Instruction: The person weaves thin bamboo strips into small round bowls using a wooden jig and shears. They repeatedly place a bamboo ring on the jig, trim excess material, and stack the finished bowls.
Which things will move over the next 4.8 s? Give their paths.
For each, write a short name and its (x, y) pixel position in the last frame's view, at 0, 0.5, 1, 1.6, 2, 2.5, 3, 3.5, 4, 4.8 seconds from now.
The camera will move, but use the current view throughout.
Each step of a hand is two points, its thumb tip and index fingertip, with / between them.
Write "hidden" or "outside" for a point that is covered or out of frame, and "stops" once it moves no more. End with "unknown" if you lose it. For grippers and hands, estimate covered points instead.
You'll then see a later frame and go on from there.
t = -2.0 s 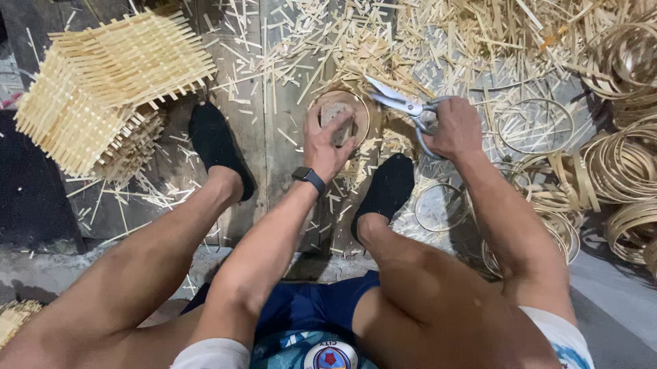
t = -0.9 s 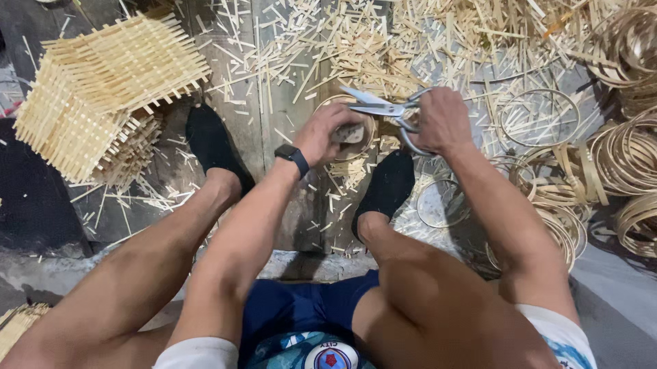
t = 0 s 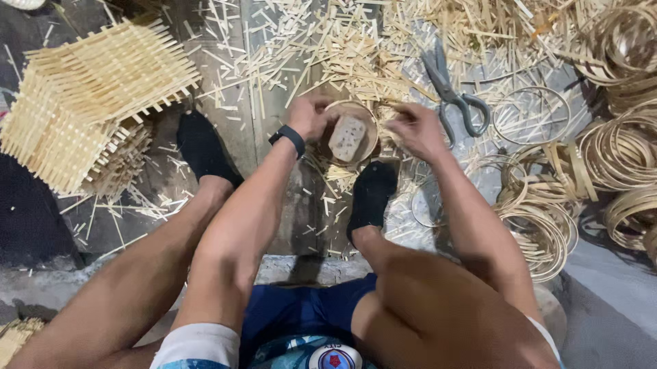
small grey stone block: (347, 138) (347, 138) (351, 132) (346, 120) (349, 119) (348, 135) (378, 152) (377, 159) hidden hidden
round wooden disc: (348, 136) (348, 136) (348, 136) (346, 125) (344, 127) (352, 130) (363, 133) (359, 136) (335, 122) (308, 197)
small woven bamboo bowl: (348, 131) (352, 135) (348, 135) (346, 125) (344, 127) (334, 124) (303, 116) (330, 106) hidden hidden
left hand: (336, 115)/(332, 103) (338, 118)/(334, 110) (325, 140)/(323, 138) (326, 138)/(335, 135) (326, 123)/(329, 123) (335, 118)/(335, 103) (292, 62)/(294, 79) (314, 97)/(326, 86) (275, 81)/(249, 55) (204, 176)/(185, 141)
right hand: (390, 126)/(397, 111) (371, 122)/(374, 117) (377, 140)/(374, 140) (369, 136)/(371, 140) (367, 141)/(372, 139) (337, 140)/(349, 120) (369, 151)/(369, 142) (374, 159)/(364, 142) (365, 135)/(368, 123) (386, 277)/(363, 263)

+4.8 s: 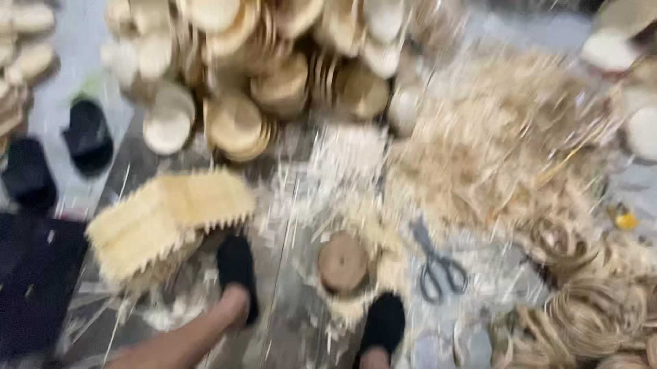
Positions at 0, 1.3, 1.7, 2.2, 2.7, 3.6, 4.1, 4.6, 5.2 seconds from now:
woven bamboo mat piece: (203, 199) (241, 168) (352, 240) (342, 241) (348, 232) (364, 250) stops
thin bamboo ring: hidden hidden hidden hidden hidden hidden (395, 332) (388, 276) (381, 223)
left hand: (261, 251)/(256, 226) (258, 193)/(253, 165) (335, 279)/(338, 257) (318, 243)/(306, 231) (333, 268)/(332, 262) (444, 262)/(447, 249) (367, 207)/(366, 255) (342, 206)/(362, 231) (361, 205)/(352, 219)
right hand: (395, 266)/(388, 242) (387, 257)/(384, 253) (364, 253)/(365, 247) (360, 250)/(367, 243) (361, 244)/(371, 237) (467, 268)/(462, 247) (363, 280)/(381, 275) (360, 246)/(376, 223) (410, 220)/(424, 247)

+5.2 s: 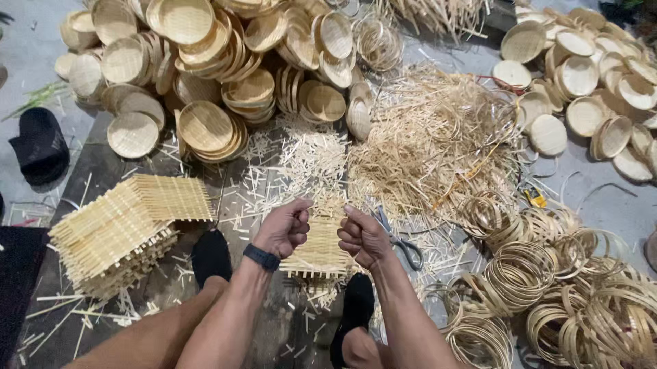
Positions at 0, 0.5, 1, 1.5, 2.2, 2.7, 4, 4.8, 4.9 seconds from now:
woven bamboo mat piece: (320, 246) (320, 246) (320, 246) (320, 246) (314, 218) (311, 225) (308, 217) stops
thin bamboo ring: (326, 213) (315, 232) (306, 238) (306, 237) (310, 231) (307, 237) (302, 230) stops
left hand: (309, 201)/(302, 213) (290, 221)/(289, 219) (283, 234)/(279, 229) (284, 231)/(279, 227) (308, 210)/(307, 210) (308, 213)/(308, 209) (306, 207)/(302, 208) (281, 220)/(278, 223) (280, 220)/(277, 224)
right hand: (349, 207)/(362, 228) (337, 229)/(339, 229) (328, 234)/(332, 232) (329, 232)/(331, 232) (308, 250)/(307, 265) (299, 257)/(296, 269) (322, 218)/(324, 221) (290, 202)/(299, 206) (290, 200)/(299, 206)

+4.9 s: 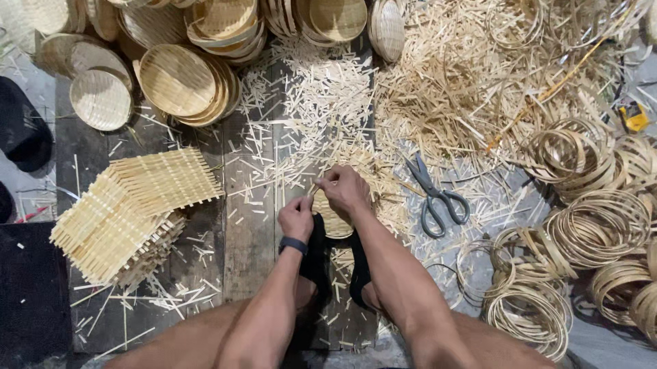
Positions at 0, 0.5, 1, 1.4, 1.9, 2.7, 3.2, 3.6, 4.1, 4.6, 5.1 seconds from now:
large metal shears: (434, 194) (434, 194) (423, 204) (419, 232) (391, 216) (386, 207) (400, 204) (385, 208) (383, 214) (379, 213) (384, 212)
small grey stone block: hidden hidden (333, 222) (344, 219) (348, 220) (346, 211) (351, 213) (346, 217) (347, 220) (347, 220) (341, 221)
round wooden disc: hidden (338, 212) (324, 214) (338, 212) (341, 215) (338, 211) (342, 213) (338, 216) (338, 219) stops
left hand: (310, 199)/(307, 201) (331, 203)/(332, 190) (344, 235)/(314, 209) (334, 232)/(347, 203) (349, 231)/(338, 199) (340, 223)/(326, 194) (335, 225)/(340, 200) (350, 233)/(325, 199) (346, 233)/(328, 202) (343, 234)/(331, 201) (347, 239)/(343, 207)
right hand: (315, 184)/(329, 187) (459, 198)/(465, 188) (429, 233)/(439, 218) (406, 245)/(419, 240) (394, 227)/(410, 218) (400, 216)/(405, 208) (401, 219)/(417, 211) (398, 218)/(406, 209) (389, 226)/(406, 215) (393, 222)/(401, 214) (391, 222)/(405, 209)

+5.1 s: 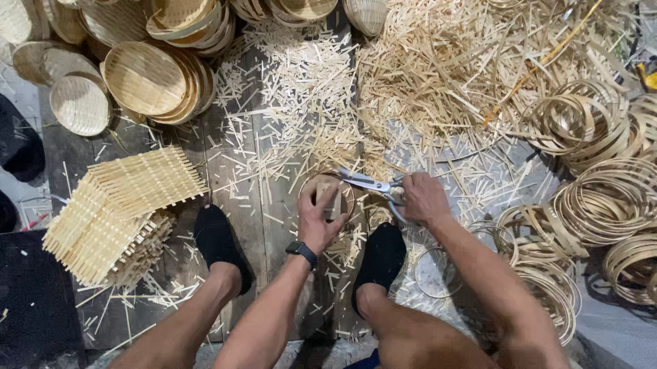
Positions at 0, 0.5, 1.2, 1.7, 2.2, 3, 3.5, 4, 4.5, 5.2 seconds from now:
large metal shears: (382, 188) (380, 187) (377, 184) (431, 161) (443, 169) stops
small grey stone block: (326, 198) (342, 205) (342, 209) (341, 210) (341, 210) (337, 201) (330, 195) (340, 223) (338, 236) (386, 288)
round wooden disc: (326, 200) (336, 202) (338, 202) (342, 207) (342, 207) (338, 203) (333, 196) hidden hidden (363, 258)
woven bamboo mat piece: (326, 199) (334, 200) (337, 201) (339, 201) (345, 208) (340, 202) (335, 194) (342, 207) (347, 209) (269, 106)
thin bamboo ring: (326, 199) (334, 200) (337, 201) (339, 201) (345, 208) (340, 202) (335, 194) (342, 207) (347, 209) (269, 106)
left hand: (344, 217)/(336, 185) (342, 220)/(341, 186) (329, 219)/(351, 200) (325, 182)/(320, 176) (337, 188)/(335, 182) (325, 219)/(326, 217) (328, 213)/(326, 206) (336, 196)/(336, 187) (334, 193)/(337, 189) (233, 89)/(254, 113)
right hand: (392, 198)/(407, 184) (390, 199)/(406, 187) (388, 198)/(403, 183) (423, 187)/(445, 171) (362, 195)/(366, 196) (365, 205)/(367, 209) (355, 212)/(358, 213) (343, 228)/(354, 219) (338, 228)/(347, 217) (376, 254)/(365, 236)

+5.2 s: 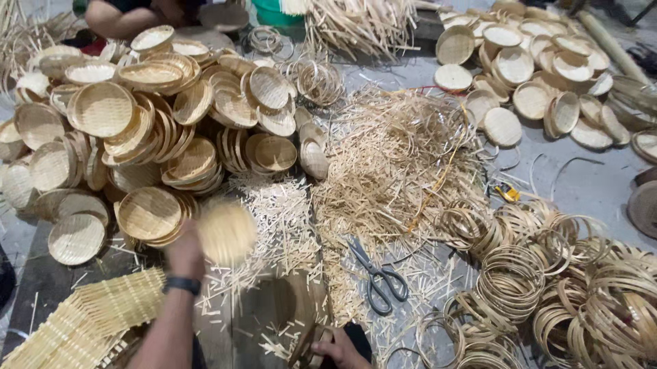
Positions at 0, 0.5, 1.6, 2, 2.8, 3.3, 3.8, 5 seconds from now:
round wooden disc: (306, 345) (295, 326) (277, 296) (277, 296) (277, 296) hidden hidden hidden
woven bamboo mat piece: (121, 299) (121, 299) (121, 299) (121, 299) (163, 267) (271, 293) (278, 296) (287, 309)
left hand: (200, 221)/(213, 240) (283, 316)/(285, 324) (292, 357)/(319, 343) (261, 325)/(305, 328) (169, 291)/(175, 276) (264, 314)/(252, 297) (257, 309)/(254, 309) (289, 339)/(292, 341)
right hand: (318, 347)/(307, 337) (314, 338)/(298, 325) (329, 326)/(334, 326) (329, 324)/(334, 325) (323, 316)/(324, 314) (300, 293)/(306, 289) (301, 296)/(303, 295) (439, 285)/(445, 273)

